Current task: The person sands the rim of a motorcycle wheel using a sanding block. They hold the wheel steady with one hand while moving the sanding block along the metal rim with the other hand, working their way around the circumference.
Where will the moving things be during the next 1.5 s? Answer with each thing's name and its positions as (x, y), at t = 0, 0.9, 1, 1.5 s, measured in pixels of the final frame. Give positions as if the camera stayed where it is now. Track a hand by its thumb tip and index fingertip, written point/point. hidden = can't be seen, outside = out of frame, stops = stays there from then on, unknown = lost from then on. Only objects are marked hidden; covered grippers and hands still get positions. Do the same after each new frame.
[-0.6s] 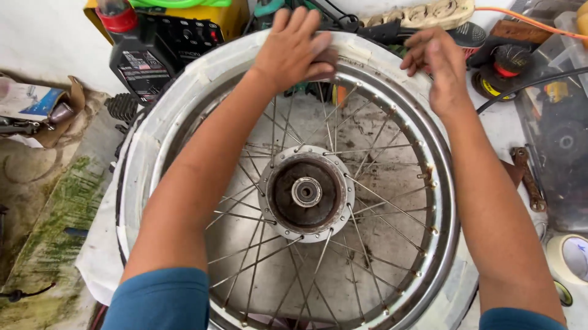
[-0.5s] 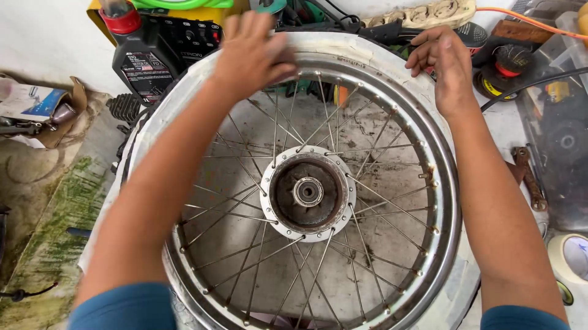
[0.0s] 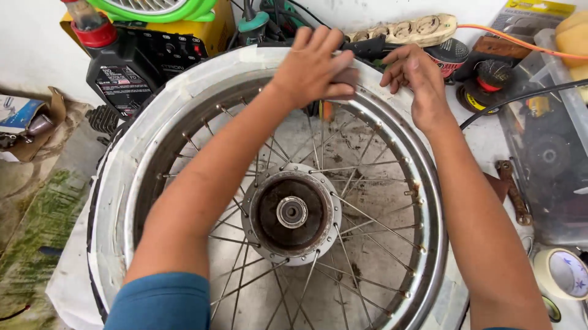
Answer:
small dark sanding block: (344, 74) (339, 62) (251, 56) (327, 60)
left hand: (356, 94)/(338, 60) (337, 59)/(319, 48) (262, 55)/(256, 53) (330, 56)/(314, 51)
right hand: (412, 60)/(386, 64) (423, 59)/(394, 63) (427, 57)/(396, 62) (466, 49)/(413, 50)

